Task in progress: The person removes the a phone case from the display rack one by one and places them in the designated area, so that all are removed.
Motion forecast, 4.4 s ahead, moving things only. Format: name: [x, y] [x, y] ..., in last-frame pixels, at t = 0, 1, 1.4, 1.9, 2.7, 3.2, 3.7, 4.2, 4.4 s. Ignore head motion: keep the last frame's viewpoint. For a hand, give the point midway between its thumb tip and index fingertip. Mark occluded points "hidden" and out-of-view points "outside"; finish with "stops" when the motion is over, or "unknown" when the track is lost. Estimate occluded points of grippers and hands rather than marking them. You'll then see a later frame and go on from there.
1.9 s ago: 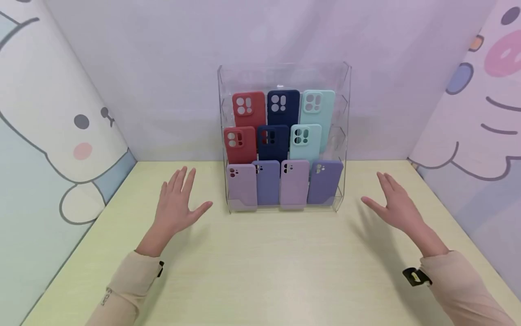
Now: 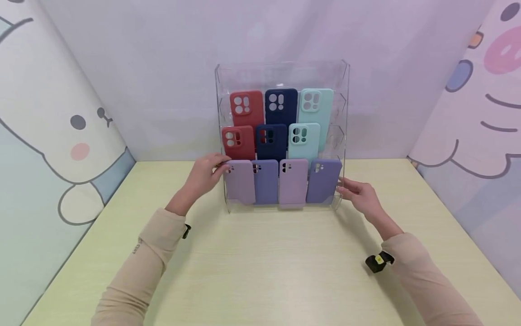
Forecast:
light purple phone case: [240, 183] [197, 192] [175, 211] [157, 229] [143, 250] [148, 255] [147, 259] stops
left hand: [229, 164] [178, 170] [159, 187] [143, 201] [140, 218] [145, 223] [145, 223] [151, 208] [160, 202]

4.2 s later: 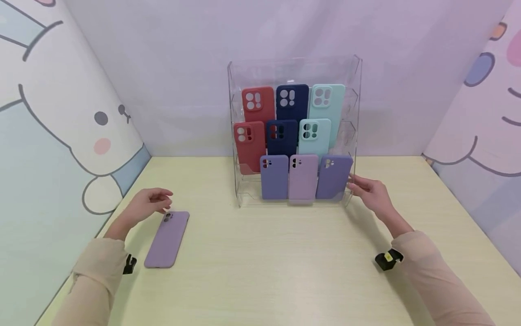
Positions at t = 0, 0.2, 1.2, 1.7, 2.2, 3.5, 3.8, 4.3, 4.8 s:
blue-violet phone case: [274, 177] [274, 177] [274, 177] [274, 177] [274, 177] [273, 175] [271, 175] [258, 187] [241, 200]
left hand: [167, 201] [174, 195] [219, 174] [243, 171] [256, 167] [261, 166] [258, 164] [245, 175] [226, 187]

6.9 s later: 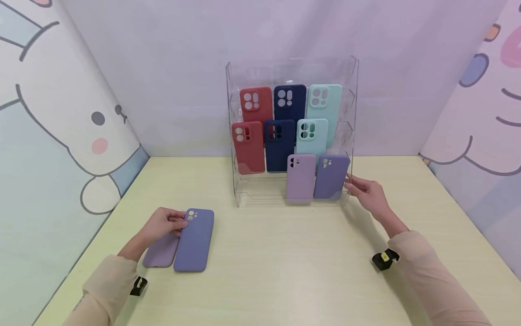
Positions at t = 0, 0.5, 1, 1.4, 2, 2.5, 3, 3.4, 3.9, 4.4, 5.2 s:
left hand: [184, 222] [182, 225] [184, 225] [188, 212] [218, 197] [245, 184] [264, 176] [279, 173] [290, 172] [294, 176] [285, 173]

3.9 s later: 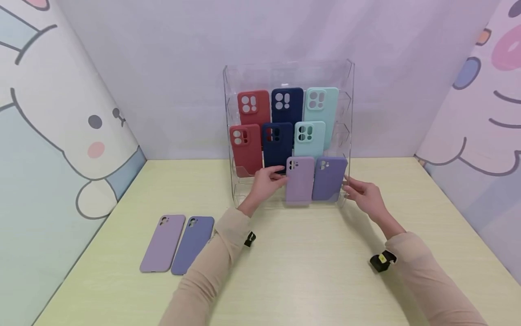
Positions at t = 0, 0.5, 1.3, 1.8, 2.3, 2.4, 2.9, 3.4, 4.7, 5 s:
light purple phone case: [300, 181] [302, 182] [294, 178] [284, 183] [270, 193] [267, 195] [255, 204] [244, 209] [230, 232] [227, 241]
left hand: [288, 174] [292, 178] [283, 175] [272, 180] [257, 189] [255, 192] [241, 202] [229, 208] [215, 226] [214, 232]

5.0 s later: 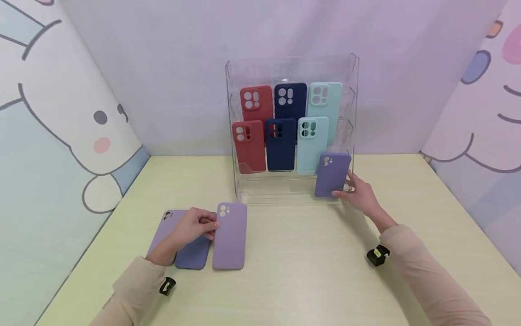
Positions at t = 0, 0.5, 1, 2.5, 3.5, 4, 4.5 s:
left hand: [217, 227] [215, 231] [214, 229] [281, 179] [315, 161] [323, 160] [324, 160]

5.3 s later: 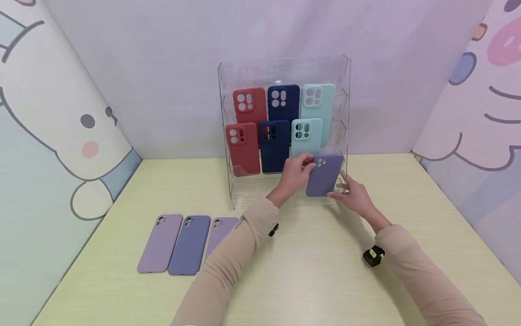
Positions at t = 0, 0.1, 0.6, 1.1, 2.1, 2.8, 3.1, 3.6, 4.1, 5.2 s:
blue-violet phone case: [324, 175] [323, 174] [317, 173] [314, 175] [307, 195] [288, 212] [279, 222] [267, 238] [258, 242] [254, 241]
left hand: [317, 162] [316, 161] [309, 160] [305, 162] [294, 182] [275, 199] [265, 210] [253, 223] [243, 223] [234, 215]

